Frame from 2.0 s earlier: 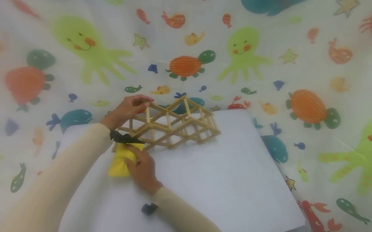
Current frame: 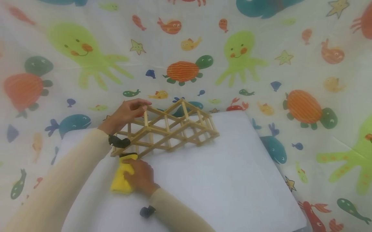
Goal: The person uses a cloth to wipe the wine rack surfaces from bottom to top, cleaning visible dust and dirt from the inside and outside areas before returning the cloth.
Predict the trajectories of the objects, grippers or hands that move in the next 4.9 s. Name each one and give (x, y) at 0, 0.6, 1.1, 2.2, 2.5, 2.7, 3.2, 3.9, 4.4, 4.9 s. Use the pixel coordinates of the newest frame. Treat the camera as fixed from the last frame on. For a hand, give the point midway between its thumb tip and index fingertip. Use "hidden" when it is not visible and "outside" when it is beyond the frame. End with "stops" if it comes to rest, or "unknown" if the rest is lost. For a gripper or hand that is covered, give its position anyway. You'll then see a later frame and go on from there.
yellow cloth with black trim: (124, 174) (140, 166) (139, 169) (183, 138) (195, 122) (200, 116) (205, 101) (190, 100) (194, 102) (192, 104)
right hand: (119, 168) (137, 161) (137, 165) (184, 133) (194, 120) (199, 113) (202, 99) (187, 99) (191, 100) (190, 102)

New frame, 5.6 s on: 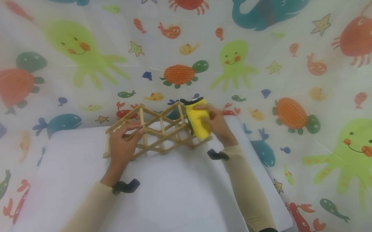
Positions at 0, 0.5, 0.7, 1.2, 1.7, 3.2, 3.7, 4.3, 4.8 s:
yellow cloth with black trim: (198, 119) (198, 127) (199, 128) (197, 130) (192, 137) (183, 121) (181, 127) (196, 132) (189, 147)
left hand: (139, 127) (139, 127) (138, 127) (136, 125) (132, 120) (127, 117) stops
right hand: (195, 113) (195, 121) (196, 123) (193, 124) (188, 132) (177, 122) (177, 126) (193, 132) (187, 146)

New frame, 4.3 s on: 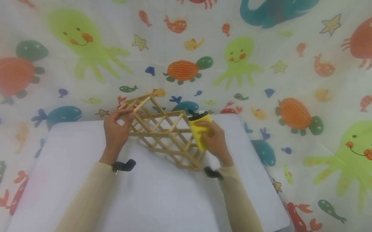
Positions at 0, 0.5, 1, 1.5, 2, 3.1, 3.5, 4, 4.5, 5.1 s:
yellow cloth with black trim: (199, 130) (192, 145) (200, 145) (206, 152) (202, 160) (207, 154) (204, 153) (210, 155) (191, 133) (190, 133)
right hand: (196, 130) (190, 143) (198, 143) (203, 153) (200, 156) (201, 149) (198, 149) (205, 150) (188, 131) (185, 130)

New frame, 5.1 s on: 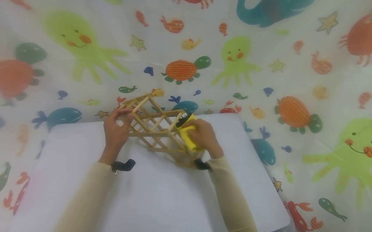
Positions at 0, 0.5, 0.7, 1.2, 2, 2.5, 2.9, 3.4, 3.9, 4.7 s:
yellow cloth with black trim: (188, 132) (194, 133) (195, 130) (203, 112) (166, 98) (163, 109) (168, 104) (168, 111) (170, 115) (207, 102)
left hand: (128, 112) (130, 112) (130, 114) (135, 121) (142, 127) (144, 129) (145, 131) stops
right hand: (183, 129) (189, 129) (191, 126) (200, 108) (162, 97) (158, 110) (162, 107) (166, 110) (167, 110) (204, 100)

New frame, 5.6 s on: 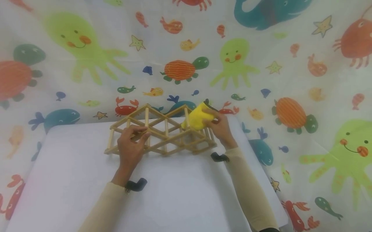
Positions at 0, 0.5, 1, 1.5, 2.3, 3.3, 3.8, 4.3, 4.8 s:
yellow cloth with black trim: (199, 117) (187, 128) (183, 128) (184, 131) (178, 130) (182, 131) (200, 116) (213, 113) (216, 123)
right hand: (199, 116) (189, 122) (183, 125) (185, 125) (174, 123) (180, 124) (201, 112) (215, 112) (215, 123)

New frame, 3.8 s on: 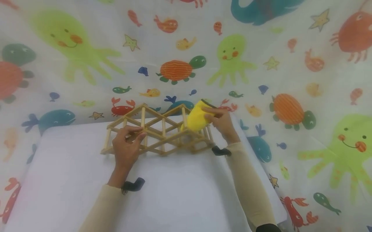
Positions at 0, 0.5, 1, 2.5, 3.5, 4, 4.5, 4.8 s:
yellow cloth with black trim: (198, 116) (212, 113) (214, 122) (164, 102) (152, 109) (153, 109) (160, 118) (162, 118)
right hand: (200, 112) (214, 111) (214, 122) (161, 98) (148, 106) (150, 107) (158, 115) (158, 115)

